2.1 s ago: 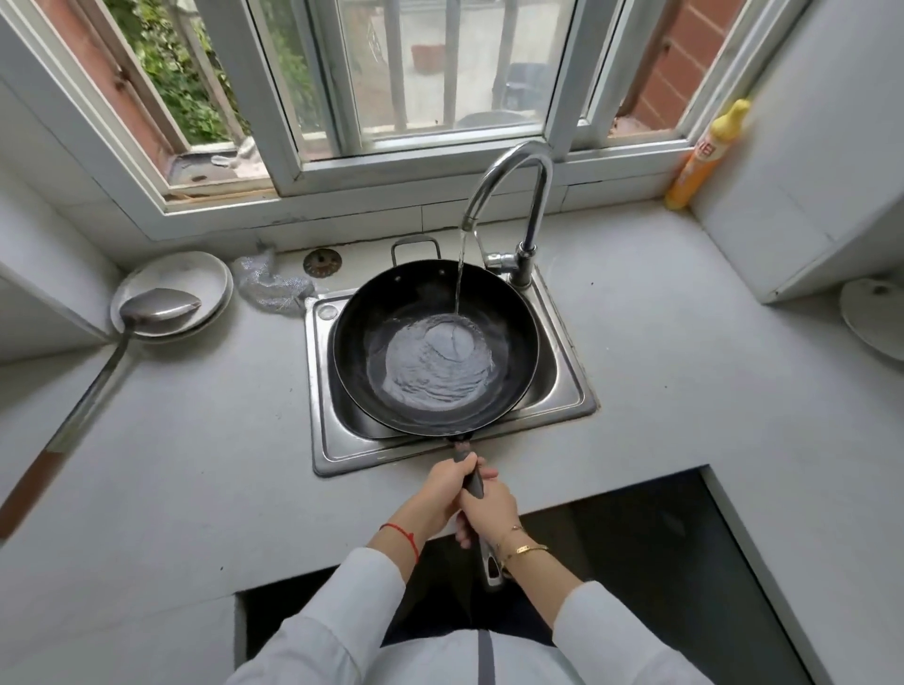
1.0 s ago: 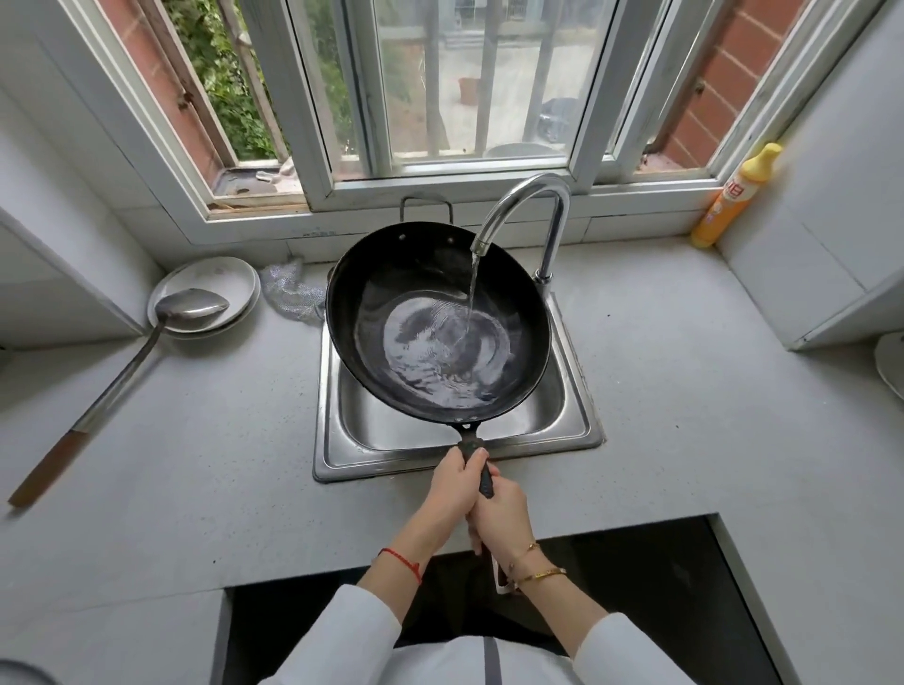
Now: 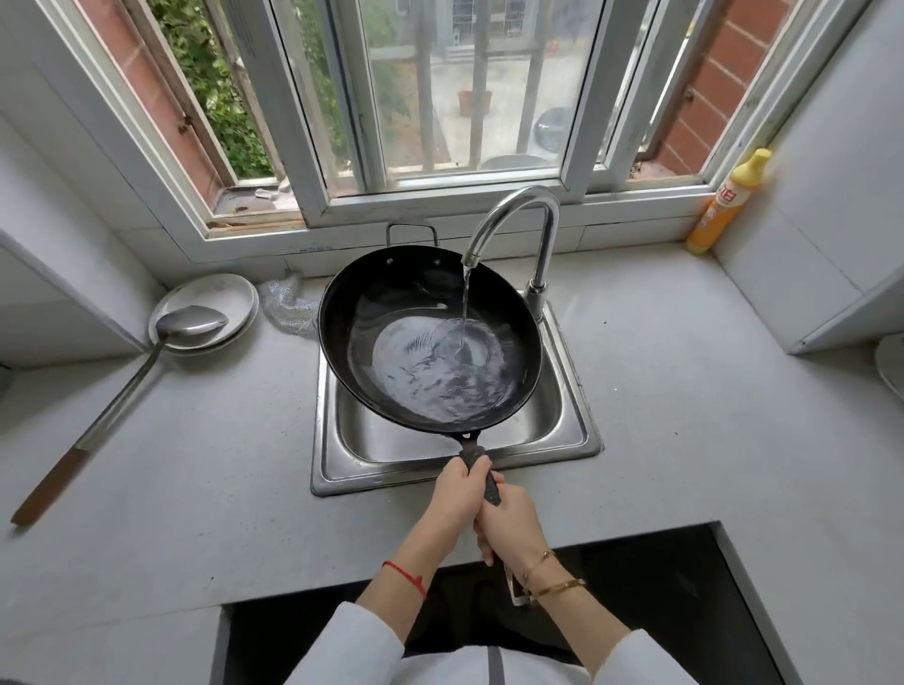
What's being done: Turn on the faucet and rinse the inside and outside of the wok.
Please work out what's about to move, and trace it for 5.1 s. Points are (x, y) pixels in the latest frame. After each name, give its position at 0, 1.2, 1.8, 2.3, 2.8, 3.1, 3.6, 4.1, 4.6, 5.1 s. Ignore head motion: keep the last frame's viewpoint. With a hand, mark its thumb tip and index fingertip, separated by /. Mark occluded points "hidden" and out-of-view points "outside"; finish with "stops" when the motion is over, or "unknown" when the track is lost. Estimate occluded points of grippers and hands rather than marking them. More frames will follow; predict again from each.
black wok: (429, 339) (431, 345) (416, 338) (392, 331) (392, 330) (407, 330) (418, 337) (393, 337) (433, 335) (441, 333)
left hand: (486, 457)/(493, 469) (485, 446)/(497, 458) (481, 457)/(486, 472) (452, 463)/(441, 476) (432, 457)/(416, 464) (455, 457)/(451, 475) (457, 469)/(462, 479) (451, 465)/(454, 469) (476, 449)/(472, 452) (486, 443)/(478, 452)
right hand: (475, 493)/(471, 515) (471, 477)/(471, 502) (466, 489)/(466, 509) (433, 495)/(449, 515) (409, 488)/(440, 515) (414, 495)/(452, 512) (435, 505)/(440, 523) (435, 497)/(436, 509) (452, 480)/(457, 496) (460, 476)/(467, 493)

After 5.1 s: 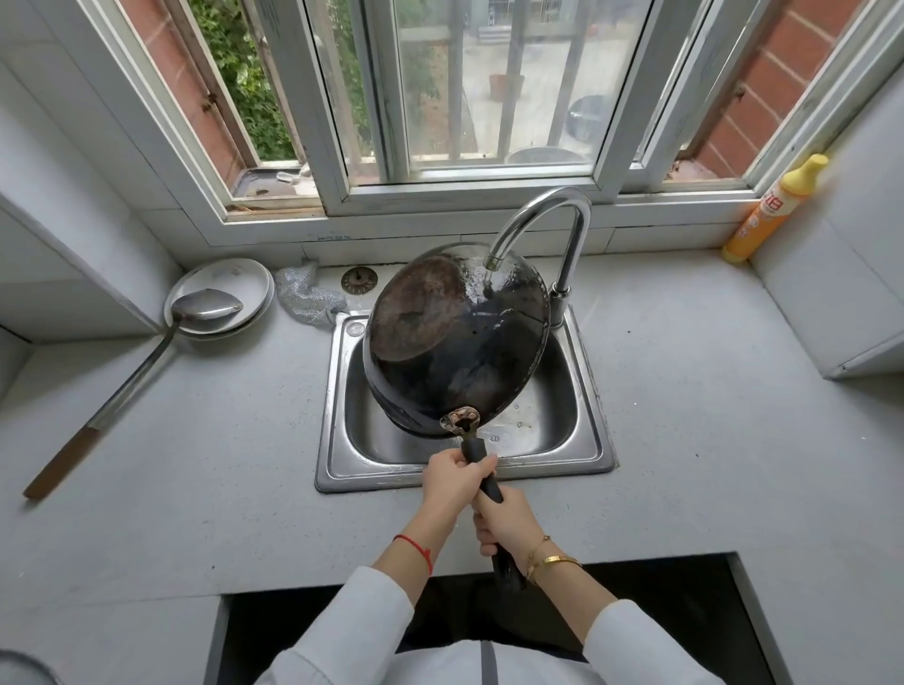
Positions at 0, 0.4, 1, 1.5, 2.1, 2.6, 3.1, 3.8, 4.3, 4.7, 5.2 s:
black wok: (456, 338) (469, 329) (470, 334) (472, 334) (468, 335) (465, 333) (462, 332) (466, 341) (472, 345) (474, 347) (467, 334)
left hand: (496, 455)/(487, 463) (500, 444)/(490, 456) (498, 446)/(489, 457) (498, 445)/(487, 458) (492, 447)/(481, 459) (488, 448)/(480, 458) (486, 447)/(485, 461) (488, 452)/(482, 466) (508, 459)/(482, 480) (515, 457)/(488, 480) (502, 440)/(480, 468)
right hand: (467, 489)/(473, 508) (470, 478)/(474, 497) (469, 477)/(469, 498) (469, 479)/(465, 498) (464, 484)/(463, 500) (458, 482)/(457, 500) (455, 479)/(456, 497) (457, 484)/(456, 503) (469, 485)/(480, 517) (473, 482)/(489, 519) (465, 468)/(476, 500)

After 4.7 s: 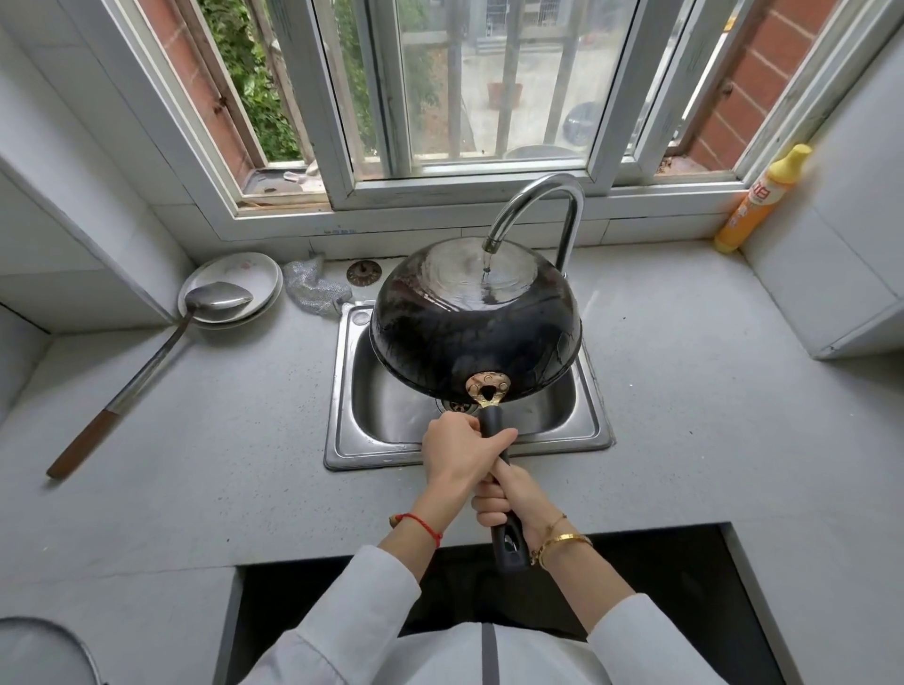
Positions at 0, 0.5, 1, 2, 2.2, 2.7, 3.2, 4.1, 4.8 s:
black wok: (475, 322) (467, 311) (440, 313) (415, 330) (412, 311) (434, 300) (463, 314) (469, 322) (465, 325)
left hand: (515, 425)/(489, 448) (502, 409)/(482, 436) (481, 414)/(465, 439) (467, 442)/(471, 453) (466, 431)/(473, 440) (511, 439)/(508, 432) (500, 447)/(503, 436) (489, 441)/(502, 441) (489, 439)/(494, 452)
right hand: (475, 450)/(491, 482) (467, 437)/(478, 465) (446, 447)/(462, 469) (444, 472)/(448, 491) (447, 459)/(449, 478) (485, 454)/(488, 463) (475, 464)/(476, 472) (461, 460)/(463, 470) (458, 461)/(455, 469)

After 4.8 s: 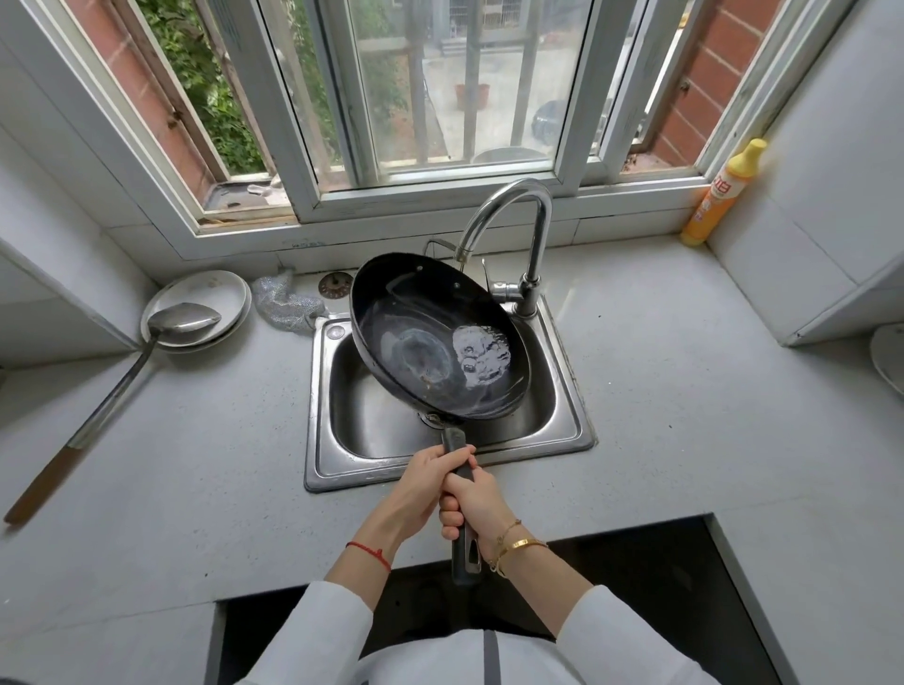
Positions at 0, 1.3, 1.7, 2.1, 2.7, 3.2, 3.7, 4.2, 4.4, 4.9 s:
black wok: (439, 336) (404, 338) (417, 354) (422, 362) stops
left hand: (471, 451)/(476, 463) (459, 460)/(459, 474) (462, 481)/(462, 486) (463, 489)/(464, 494) (455, 496)/(459, 497) (455, 497)/(460, 496) (455, 495)/(459, 496) (454, 495)/(460, 496) (454, 493)/(461, 495) (449, 487)/(458, 491)
right hand: (440, 475)/(437, 484) (433, 492)/(432, 500) (431, 504)/(435, 498) (433, 510)/(438, 510) (449, 504)/(478, 525) (487, 299)/(481, 264) (500, 290)/(488, 257) (499, 329)/(496, 325) (485, 391)/(491, 405) (424, 537)/(430, 530)

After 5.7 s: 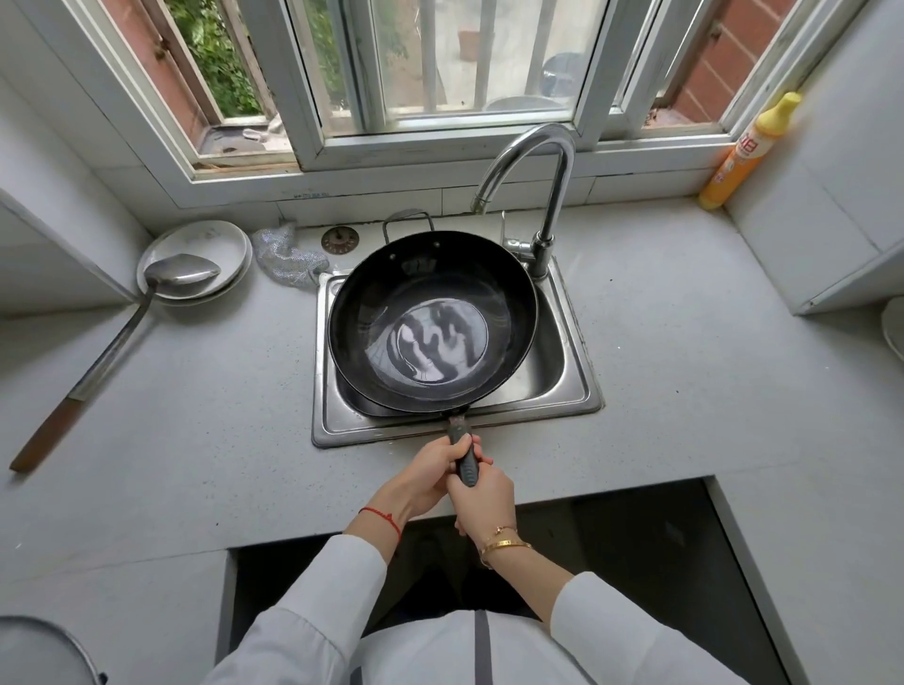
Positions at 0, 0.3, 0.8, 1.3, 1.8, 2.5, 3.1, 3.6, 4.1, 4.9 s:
black wok: (434, 322) (425, 302) (401, 294) (367, 253) (378, 246) (384, 235) (381, 229) (392, 234) stops
left hand: (472, 440)/(482, 443) (476, 436)/(488, 434) (471, 423)/(470, 437) (444, 402)/(444, 427) (422, 410)/(415, 431) (424, 408)/(419, 429) (423, 401)/(416, 422) (427, 401)/(422, 421) stops
right hand: (451, 469)/(457, 474) (453, 465)/(456, 470) (439, 470)/(445, 475) (413, 454)/(448, 472) (391, 445)/(415, 490) (391, 444)/(420, 488) (393, 436)/(419, 481) (400, 443)/(426, 482) (406, 442)/(429, 480) (405, 437)/(431, 478)

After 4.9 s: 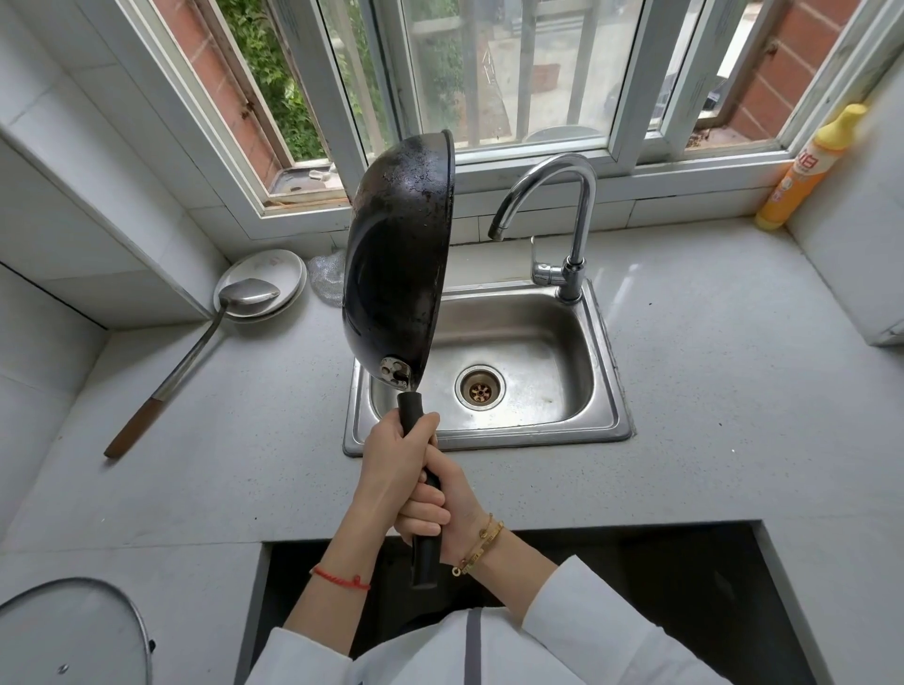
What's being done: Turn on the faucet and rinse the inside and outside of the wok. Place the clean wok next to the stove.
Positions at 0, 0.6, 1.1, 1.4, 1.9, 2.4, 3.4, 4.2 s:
black wok: (398, 258) (363, 256) (266, 162) (295, 67) (524, 12) (788, 141) outside hidden
left hand: (435, 411)/(430, 431) (429, 414)/(427, 435) (412, 360)/(410, 377) (435, 321)/(431, 330) (578, 318)/(577, 324) (691, 459)/(698, 466) outside unknown
right hand: (400, 445)/(423, 485) (394, 450)/(424, 490) (381, 431)/(404, 451) (405, 397)/(422, 433) (529, 390)/(536, 421) (603, 480)/(599, 494) outside unknown

